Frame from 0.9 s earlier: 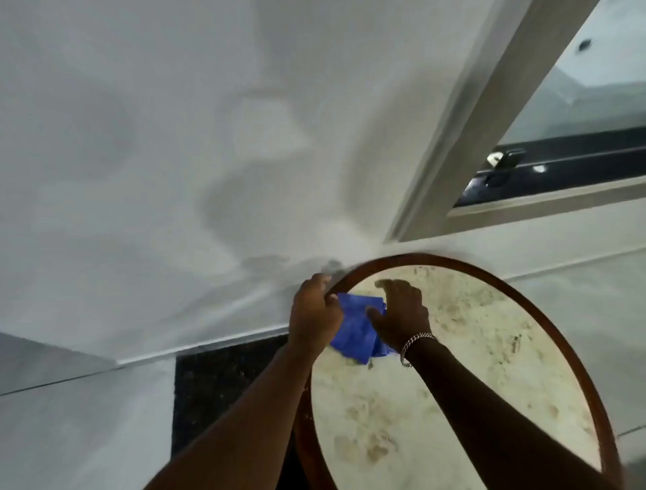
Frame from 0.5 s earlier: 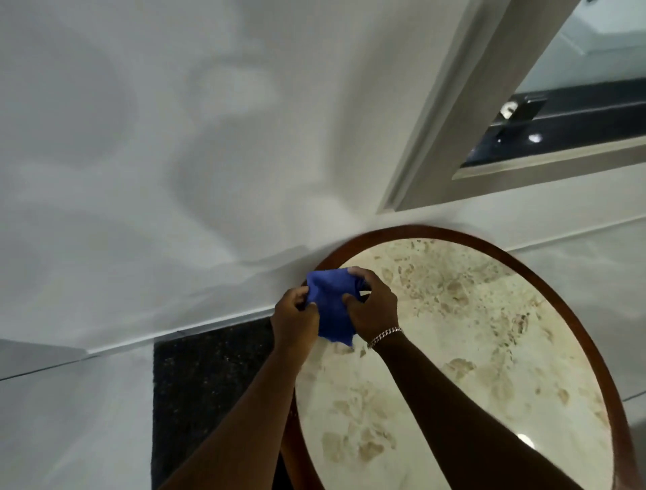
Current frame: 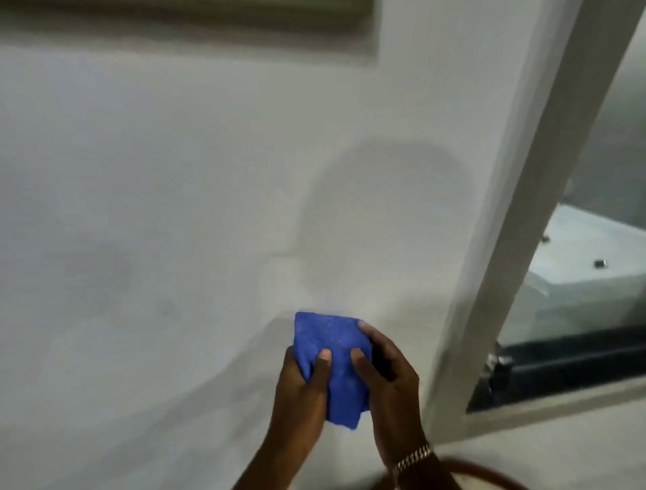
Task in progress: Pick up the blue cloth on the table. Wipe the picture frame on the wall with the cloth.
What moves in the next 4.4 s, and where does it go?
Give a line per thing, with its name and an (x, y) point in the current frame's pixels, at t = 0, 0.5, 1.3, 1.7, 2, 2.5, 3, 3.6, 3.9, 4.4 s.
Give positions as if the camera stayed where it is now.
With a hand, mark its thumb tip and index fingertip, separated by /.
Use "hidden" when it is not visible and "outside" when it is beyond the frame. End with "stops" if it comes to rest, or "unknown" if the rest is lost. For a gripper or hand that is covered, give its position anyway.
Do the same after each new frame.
blue folded cloth: (335, 366) outside outside outside outside outside outside outside outside outside
left hand: (326, 334)/(324, 331) (251, 12)/(248, 20) outside outside outside outside outside outside outside outside
right hand: (349, 345)/(357, 319) (329, 4)/outside outside outside outside outside outside outside outside outside

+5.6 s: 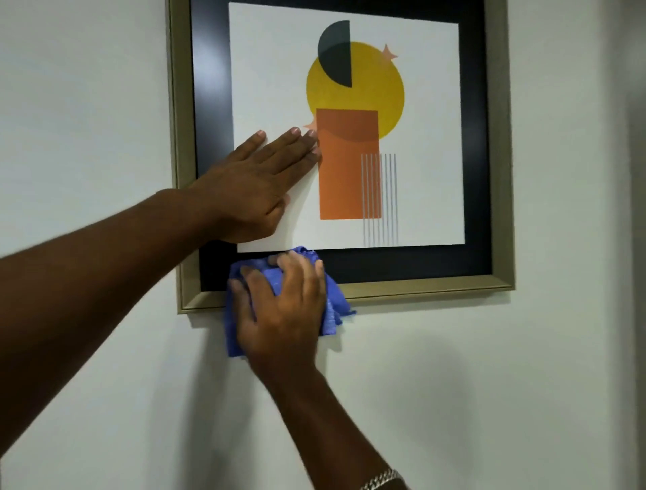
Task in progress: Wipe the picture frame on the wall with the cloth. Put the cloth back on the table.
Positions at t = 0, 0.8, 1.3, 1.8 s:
blue folded cloth: (283, 299) (471, 309) outside outside
left hand: (287, 194)/(313, 143) (453, 315)/(427, 267) (537, 483)/(547, 489) outside
right hand: (260, 280)/(269, 271) (474, 298)/(478, 243) outside/(580, 464) outside

